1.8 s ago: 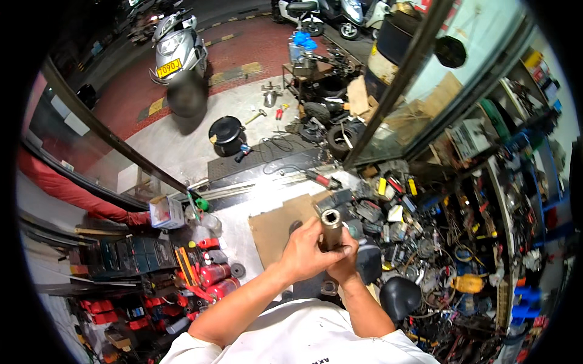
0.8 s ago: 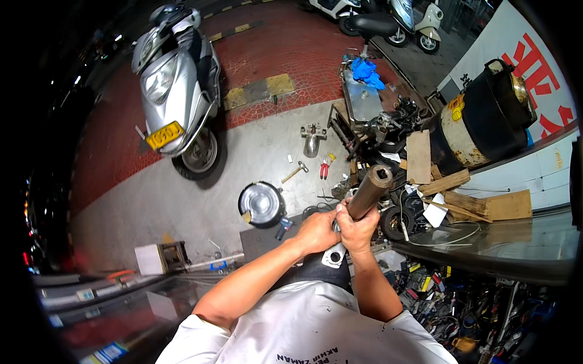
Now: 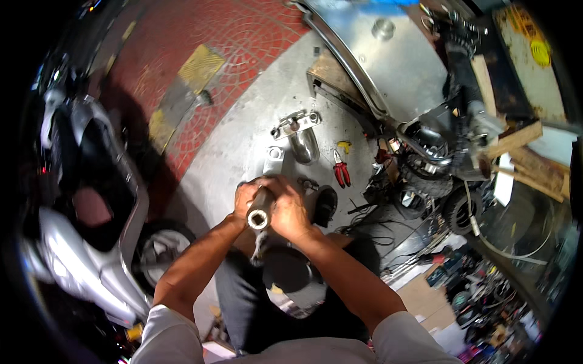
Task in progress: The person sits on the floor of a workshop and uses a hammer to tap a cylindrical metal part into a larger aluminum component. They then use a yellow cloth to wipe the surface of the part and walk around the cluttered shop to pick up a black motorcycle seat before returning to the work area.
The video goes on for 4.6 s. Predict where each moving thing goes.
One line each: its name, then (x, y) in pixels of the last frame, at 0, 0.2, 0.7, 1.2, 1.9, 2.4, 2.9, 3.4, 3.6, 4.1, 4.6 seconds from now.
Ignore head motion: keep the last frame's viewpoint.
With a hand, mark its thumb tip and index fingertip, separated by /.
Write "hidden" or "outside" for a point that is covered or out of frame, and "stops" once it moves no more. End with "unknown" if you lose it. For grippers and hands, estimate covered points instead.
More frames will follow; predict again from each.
long steel socket tube: (261, 207) (247, 191) (269, 173) (290, 155) (270, 167) (262, 170) (271, 169) (271, 165) stops
aluminum fork clamp plate: (271, 170) (262, 159) (272, 155) stops
ball-peen hammer with wooden handle: (311, 190) (311, 190) (311, 190) (311, 190) (311, 190) (308, 188) (312, 190) (278, 181) (263, 185) (262, 208) (263, 202)
left hand: (272, 205)/(270, 195) (258, 182)/(260, 175) (269, 170)/(272, 161) (257, 169)/(256, 165) (270, 174)/(267, 161) (273, 170)/(270, 162) (272, 168)/(266, 161) stops
right hand: (262, 203)/(262, 182) (244, 179)/(251, 166) (259, 170)/(265, 161) (274, 162)/(279, 155) (265, 166)/(269, 157) (303, 190)/(312, 188) (308, 193)/(312, 193) (276, 194)/(277, 194) (264, 199)/(270, 197) (245, 213)/(255, 207) (246, 212)/(256, 206)

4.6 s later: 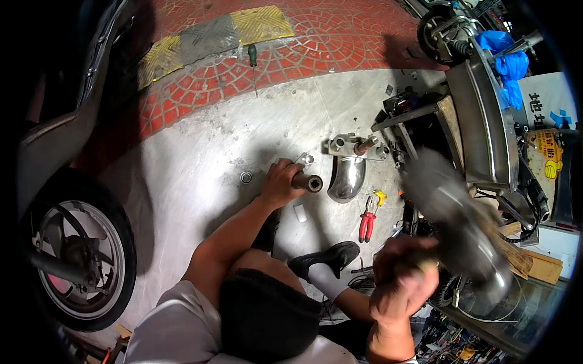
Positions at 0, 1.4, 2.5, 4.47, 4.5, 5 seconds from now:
long steel socket tube: (305, 181) (290, 196) (279, 184) (238, 134) (234, 125) (249, 151)
ball-peen hammer with wooden handle: (442, 244) (316, 214) (296, 204) (376, 212) (381, 209) (350, 208)
left hand: (303, 187)/(301, 169) (290, 200)/(286, 177) (279, 198)/(276, 180) (263, 136)/(260, 134) (260, 130)/(258, 129) (270, 156)/(262, 149)
right hand: (384, 259)/(383, 248) (314, 221)/(326, 222) (296, 221)/(312, 221) (362, 218)/(350, 225) (368, 220)/(355, 227) (339, 218)/(330, 224)

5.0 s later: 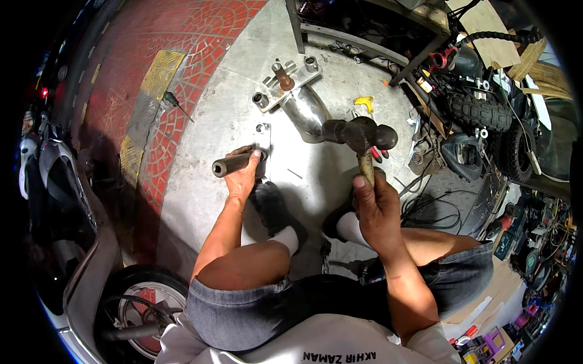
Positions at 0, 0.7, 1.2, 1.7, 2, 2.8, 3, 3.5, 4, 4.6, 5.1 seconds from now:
long steel socket tube: (236, 163) (252, 158) (256, 157) (185, 160) (198, 164) (209, 164) (235, 158) (240, 161) (238, 160) (266, 151) (274, 147)
ball-peen hammer with wooden handle: (363, 157) (329, 168) (315, 166) (333, 156) (330, 158) (318, 162) (315, 165) (306, 168) (273, 177) (232, 165) (235, 156)
left hand: (258, 152)/(249, 149) (271, 152)/(263, 148) (271, 153)/(262, 149) (209, 137)/(212, 136) (205, 148)/(225, 150) (231, 149)/(237, 155) (259, 149)/(253, 150) (263, 155)/(257, 149) (264, 154)/(259, 149) (276, 153)/(264, 146) (277, 153)/(264, 145)
right hand: (358, 178)/(355, 191) (324, 190)/(336, 196) (313, 189)/(327, 200) (328, 181)/(336, 189) (325, 182)/(333, 189) (316, 183)/(325, 193) (313, 186)/(325, 195) (306, 188)/(320, 196) (276, 201)/(293, 199) (247, 185)/(262, 181) (244, 175)/(266, 165)

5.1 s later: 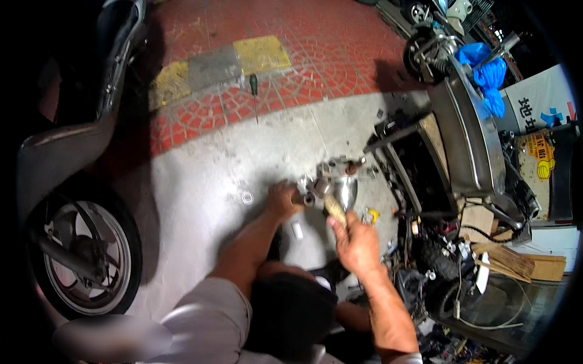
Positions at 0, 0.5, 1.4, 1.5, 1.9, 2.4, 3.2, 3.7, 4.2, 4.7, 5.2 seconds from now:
ball-peen hammer with wooden handle: (332, 202) (333, 198) (408, 244) (323, 207) (455, 265) (477, 242) (322, 201) (319, 204) (321, 210) (319, 213) (376, 232)
right hand: (334, 220)/(346, 224) (332, 212)/(343, 219) (362, 227)/(360, 221) (320, 220)/(329, 225) (397, 259)/(394, 234) (446, 254)/(426, 233) (324, 215)/(335, 217) (317, 214)/(329, 215) (322, 223)/(333, 227) (318, 227)/(329, 229) (337, 226)/(337, 223)

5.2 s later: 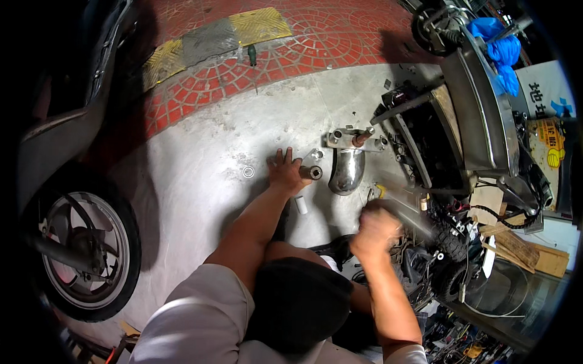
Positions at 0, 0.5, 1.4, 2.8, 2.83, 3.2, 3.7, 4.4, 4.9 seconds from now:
long steel socket tube: (310, 172) (308, 176) (302, 179) (295, 175) stops
ball-peen hammer with wooden handle: (399, 212) (449, 226) (347, 171) (318, 187) (316, 186) (357, 186) (350, 170) (319, 182) (318, 188)
left hand: (308, 182)/(298, 161) (306, 185)/(297, 163) (301, 187)/(292, 165) (297, 183)/(292, 159) (297, 184)/(292, 160) (297, 182)/(289, 158) (295, 182)/(290, 158) (298, 183)/(292, 158) (297, 187)/(289, 164)
right hand: (358, 204)/(356, 201) (423, 229)/(400, 219) (344, 194)/(348, 196) (321, 203)/(333, 208) (321, 202)/(333, 207) (345, 201)/(351, 201) (343, 199)/(351, 202) (322, 195)/(333, 200) (320, 200)/(329, 203)

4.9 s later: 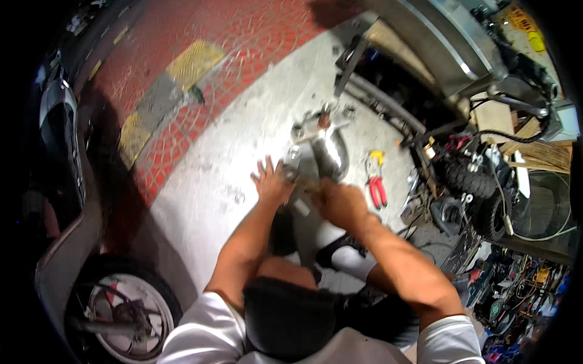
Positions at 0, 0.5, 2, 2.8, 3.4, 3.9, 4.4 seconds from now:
long steel socket tube: (286, 174) (286, 175) (288, 174) (287, 171) (247, 164) (242, 164) (243, 163)
aluminum fork clamp plate: (292, 157) (292, 157) hidden hidden (284, 173) (278, 174) (279, 174)
ball-peen hammer with wooden handle: (303, 182) (302, 182) (302, 170) (303, 179) (340, 206) (327, 210) (328, 209)
left hand: (297, 185)/(281, 165) (297, 182)/(280, 160) (296, 183)/(279, 163) (295, 183)/(278, 162) (267, 164)/(268, 165) (259, 161)/(261, 163) (260, 160)/(260, 165)
right hand: (310, 193)/(324, 191) (308, 194)/(322, 191) (306, 188)/(321, 186) (310, 199)/(324, 198) (336, 219)/(342, 225) (324, 224)/(333, 225) (326, 222)/(336, 222)

